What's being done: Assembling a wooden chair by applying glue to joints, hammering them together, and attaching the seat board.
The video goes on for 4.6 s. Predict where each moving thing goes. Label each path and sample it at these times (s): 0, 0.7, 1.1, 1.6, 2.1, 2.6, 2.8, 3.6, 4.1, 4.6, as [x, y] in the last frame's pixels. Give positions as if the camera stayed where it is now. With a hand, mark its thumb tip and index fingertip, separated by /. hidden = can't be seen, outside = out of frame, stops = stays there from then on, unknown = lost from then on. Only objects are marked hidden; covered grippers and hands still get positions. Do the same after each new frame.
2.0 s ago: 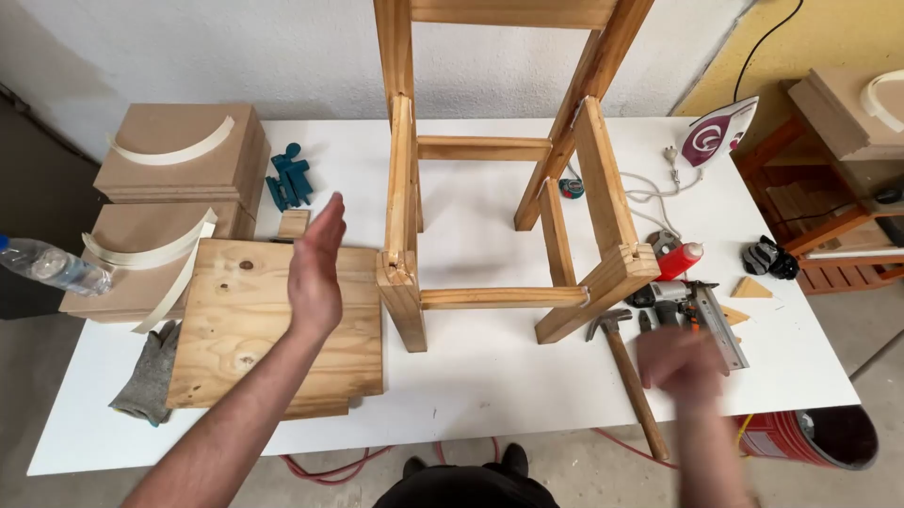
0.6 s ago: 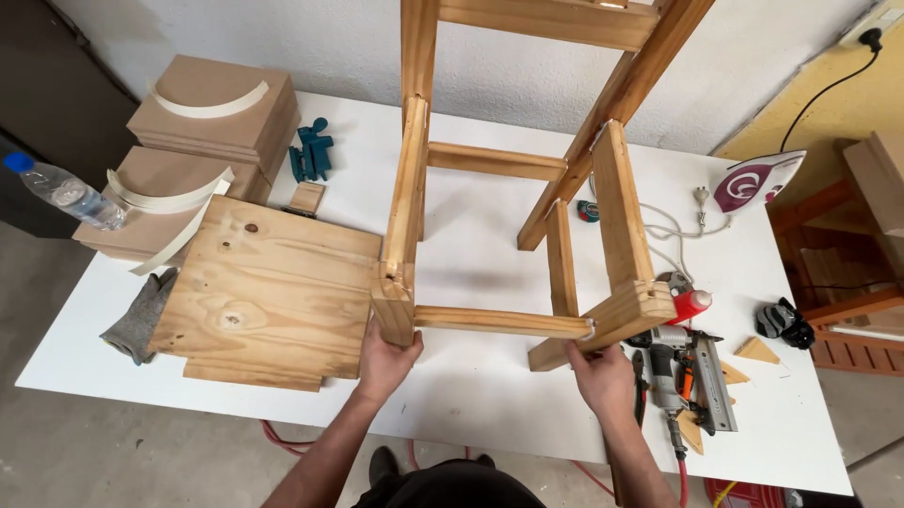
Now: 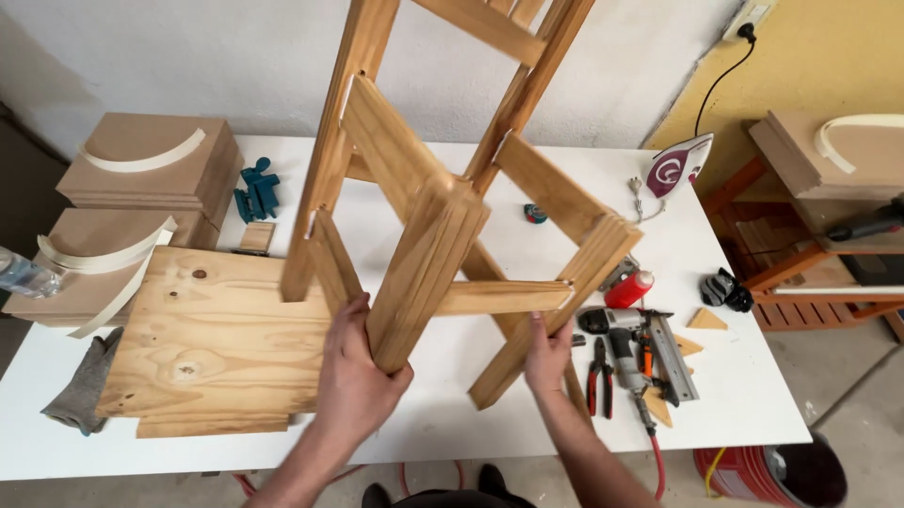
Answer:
wooden chair frame: [445, 198] [471, 225] [488, 229] [496, 224] [471, 229] [467, 229] stops
claw hammer with wooden handle: [575, 388] [575, 388] [575, 388] [577, 378] [700, 247] [676, 239] [666, 245] [689, 233] [684, 242] [666, 247]
left hand: [399, 363]/[369, 315] [477, 322]/[472, 283] [496, 320]/[492, 292] [520, 356]/[518, 284] [521, 380]/[484, 405] [525, 380]/[486, 410] [521, 385]/[483, 413] [516, 384]/[477, 414] stops
right hand: [538, 313]/[554, 301] [512, 338]/[500, 339] [501, 347]/[507, 378] [571, 380]/[568, 372] [665, 227]/[680, 244] [641, 226]/[662, 243] [628, 235]/[644, 242] [647, 223]/[670, 236] [644, 230]/[630, 219] [626, 244]/[646, 250]

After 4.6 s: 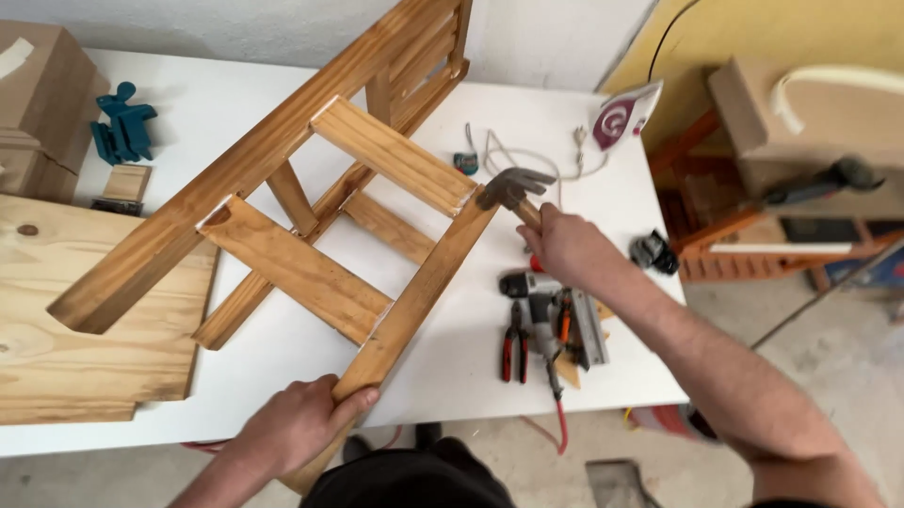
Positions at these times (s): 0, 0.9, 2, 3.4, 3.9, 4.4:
wooden chair frame: [328, 205] [333, 202] [355, 203] [356, 126] [327, 140] [328, 141]
claw hammer with wooden handle: [554, 240] [556, 242] [485, 360] hidden hidden hidden
left hand: [376, 389]/[336, 419] [371, 391]/[331, 427] [448, 278]/[416, 254] [269, 306]/[215, 231] [254, 299]/[222, 253] [249, 302]/[224, 259]
right hand: [522, 228]/[545, 235] [523, 229]/[544, 242] [467, 348]/[481, 340] [509, 258]/[483, 244] [469, 263]/[455, 245] [468, 287]/[460, 263]

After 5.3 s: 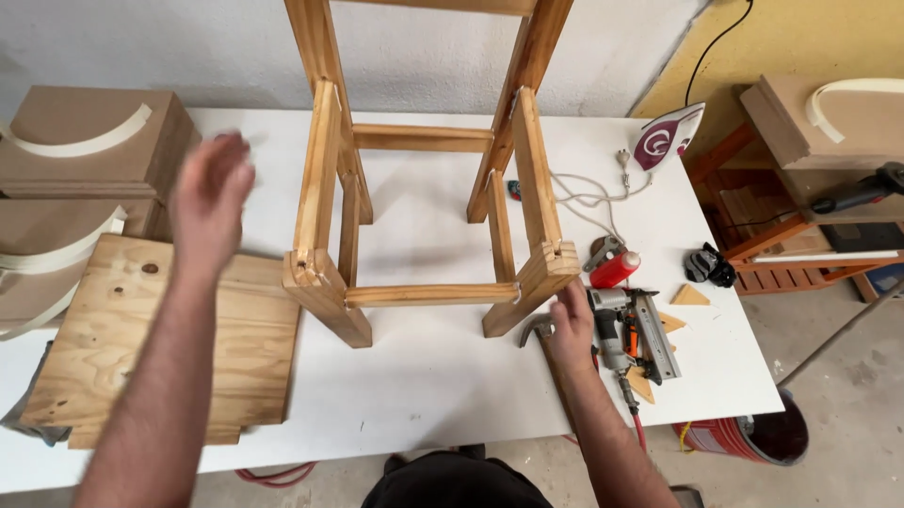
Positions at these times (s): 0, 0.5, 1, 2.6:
claw hammer with wooden handle: [555, 367] [547, 371] [626, 376] [606, 390]
right hand: [565, 298]/[566, 269] [528, 374]/[544, 357] [606, 350]/[609, 361] [595, 379]/[600, 398]

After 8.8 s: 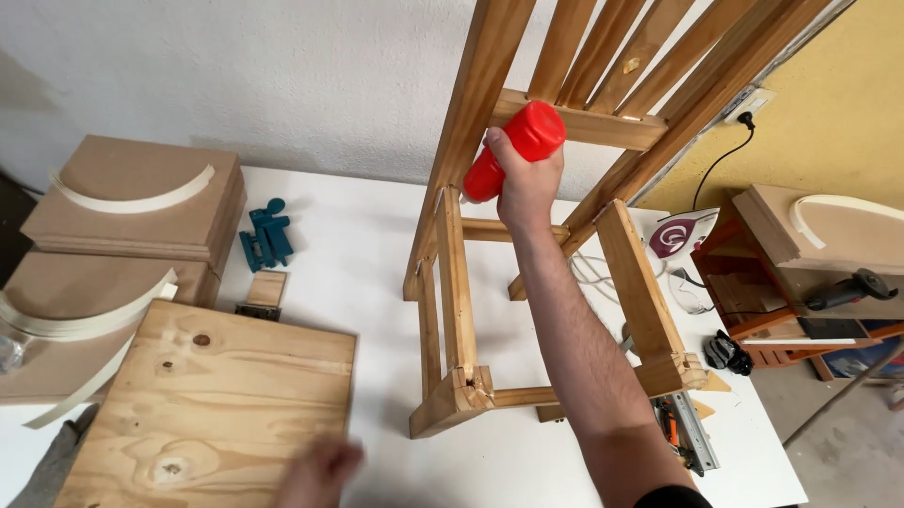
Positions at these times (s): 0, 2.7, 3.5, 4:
red glue bottle: [511, 152] [485, 169] [511, 192] [518, 216]
left hand: [358, 457]/[358, 449] [484, 184]/[482, 180] [491, 224]/[504, 194] [492, 248]/[503, 220]
right hand: [492, 133]/[519, 123] [523, 137]/[520, 160] [540, 166]/[530, 187] [550, 193]/[529, 213]

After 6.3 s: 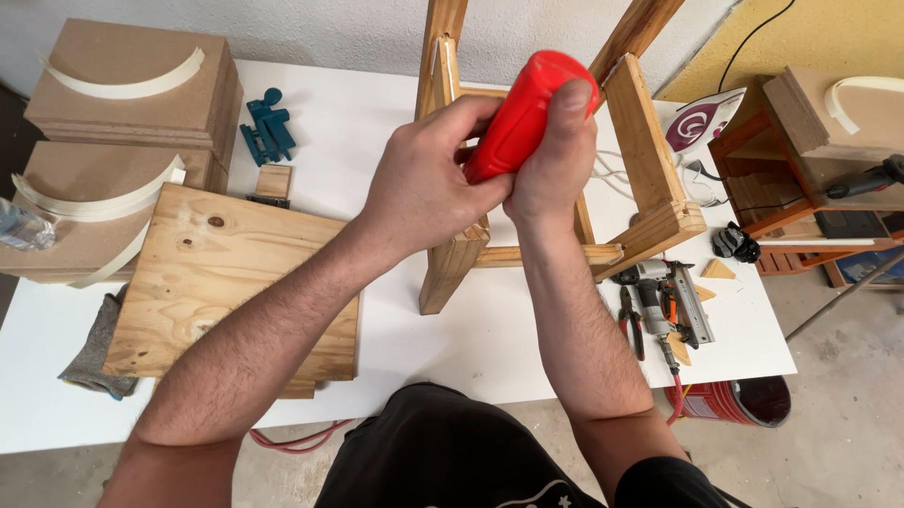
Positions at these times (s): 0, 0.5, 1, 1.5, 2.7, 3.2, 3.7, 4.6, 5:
red glue bottle: [528, 117] [523, 124] [531, 144] [551, 148] [651, 99] outside [793, 128] [767, 137] [776, 148]
left hand: [500, 176]/[512, 119] [493, 184]/[505, 143] [502, 198]/[511, 162] [521, 201]/[527, 169] [611, 165]/[628, 75] [838, 178]/[873, 111] [785, 176]/[797, 124] [761, 185]/[773, 139] [766, 192]/[775, 145]
right hand: [582, 92]/[536, 132] [576, 106]/[534, 141] [588, 122]/[540, 146] [609, 129]/[559, 150] [747, 94]/[642, 74] outside/[879, 101] [837, 111]/[762, 132] [806, 123]/[743, 143] [817, 133]/[750, 150]

